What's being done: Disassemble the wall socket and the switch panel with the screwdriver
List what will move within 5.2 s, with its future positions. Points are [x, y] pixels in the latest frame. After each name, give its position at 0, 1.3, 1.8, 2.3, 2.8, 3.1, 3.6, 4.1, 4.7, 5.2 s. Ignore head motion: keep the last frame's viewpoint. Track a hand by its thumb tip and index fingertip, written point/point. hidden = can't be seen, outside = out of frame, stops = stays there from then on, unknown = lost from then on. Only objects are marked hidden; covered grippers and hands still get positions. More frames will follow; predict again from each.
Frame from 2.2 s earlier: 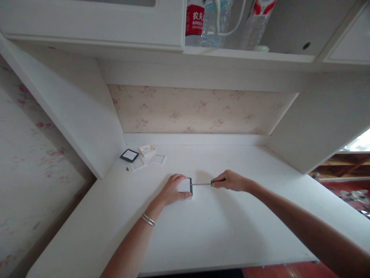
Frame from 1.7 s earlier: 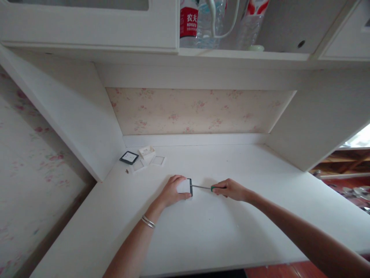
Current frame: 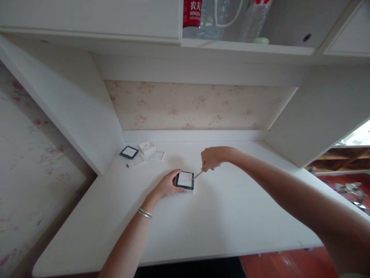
green-handled screwdriver: [203, 170] [213, 183] [215, 172] [223, 168] [221, 168] [220, 168] [219, 171] [215, 184] [212, 179] [208, 183]
white switch rocker cover: hidden [196, 166] [196, 166] [196, 166] [194, 164] [176, 157] [167, 154] [165, 156] stops
white switch rocker cover: hidden [181, 178] [185, 180] stops
right hand: [205, 172]/[211, 171] [213, 181]/[220, 190] [216, 172]/[215, 178] [225, 169]/[222, 170] [223, 169]/[220, 170] [222, 169]/[219, 171] [219, 174]/[217, 174] [217, 185]/[215, 189] [215, 180]/[217, 184] [210, 185]/[212, 185]

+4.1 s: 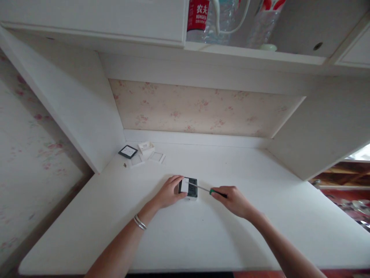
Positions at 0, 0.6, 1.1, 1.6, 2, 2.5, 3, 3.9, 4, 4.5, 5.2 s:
green-handled screwdriver: [212, 192] [209, 186] [204, 190] [206, 192] [206, 195] [206, 196] [207, 194] [207, 193] [206, 194] [207, 195] [219, 195]
white switch rocker cover: [185, 185] [183, 185] [183, 185] [182, 185] [183, 184] [183, 184] [183, 184] [183, 184] [182, 184] [183, 184] [173, 165]
left hand: [186, 194]/[185, 177] [183, 195]/[184, 177] [184, 195]/[184, 178] [185, 194]/[184, 178] [185, 192]/[185, 178] [185, 192]/[184, 177] [185, 192]/[184, 177] [184, 192]/[185, 177] [185, 192]/[185, 177] [186, 194]/[183, 178] [174, 169]/[175, 162]
right hand: [213, 193]/[212, 197] [211, 188]/[213, 192] [206, 193]/[208, 193] [208, 195]/[206, 194] [208, 197]/[205, 195] [208, 198]/[204, 195] [208, 195]/[209, 198] [209, 195]/[205, 194] [208, 195]/[204, 194] [210, 197]/[205, 195] [222, 201]/[219, 194]

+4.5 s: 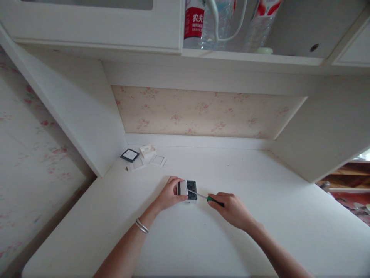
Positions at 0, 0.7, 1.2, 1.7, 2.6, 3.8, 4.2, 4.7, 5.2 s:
green-handled screwdriver: [209, 198] [221, 198] [220, 199] [221, 184] [203, 165] [197, 161] [203, 164] [203, 167] [202, 163]
white switch rocker cover: [184, 188] [174, 168] [174, 160] stops
left hand: [187, 198]/[184, 181] [175, 172]/[176, 165] [175, 166]/[177, 161] [187, 193]/[183, 176] [188, 197]/[184, 177] stops
right hand: [211, 200]/[207, 198] [224, 205]/[220, 197] [223, 205]/[219, 199] [229, 194]/[232, 187] [205, 149]/[205, 153] [191, 159]/[192, 156] [196, 156]/[200, 159] [196, 157]/[197, 157] [199, 157]/[201, 152]

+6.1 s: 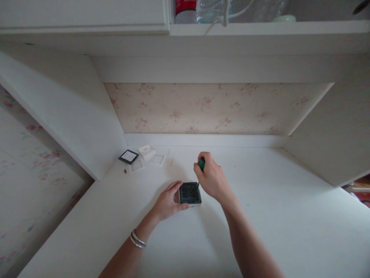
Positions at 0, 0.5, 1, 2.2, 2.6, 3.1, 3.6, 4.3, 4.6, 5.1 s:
right hand: [197, 164]/[198, 159] [197, 160]/[201, 155] [196, 166]/[195, 161] [196, 172]/[195, 167] [195, 161]/[203, 158] [198, 166]/[201, 158] [199, 166]/[200, 158] [198, 163]/[202, 158] [195, 166]/[198, 158] [200, 165]/[202, 159]

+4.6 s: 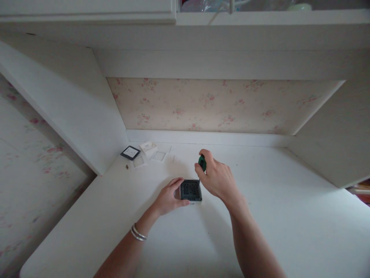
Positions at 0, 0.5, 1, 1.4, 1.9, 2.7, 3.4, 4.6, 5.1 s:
green-handled screwdriver: [202, 166] [203, 170] [204, 170] [204, 169] [204, 169] [203, 169] [204, 170] [201, 178] [199, 176]
right hand: [198, 163]/[201, 155] [202, 162]/[204, 156] [204, 161]/[205, 154] [203, 159]/[207, 156] [201, 159]/[206, 156] [201, 159]/[207, 158] [205, 161]/[206, 156] [203, 173]/[202, 168] [201, 176]/[197, 168]

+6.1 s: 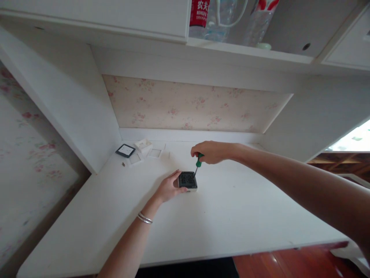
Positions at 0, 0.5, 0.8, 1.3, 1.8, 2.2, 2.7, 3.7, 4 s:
right hand: [203, 159]/[192, 158] [192, 157]/[199, 154] [200, 163]/[198, 157] [194, 162]/[195, 159] [195, 161]/[191, 158] [195, 162]/[191, 158] [193, 161]/[195, 157] stops

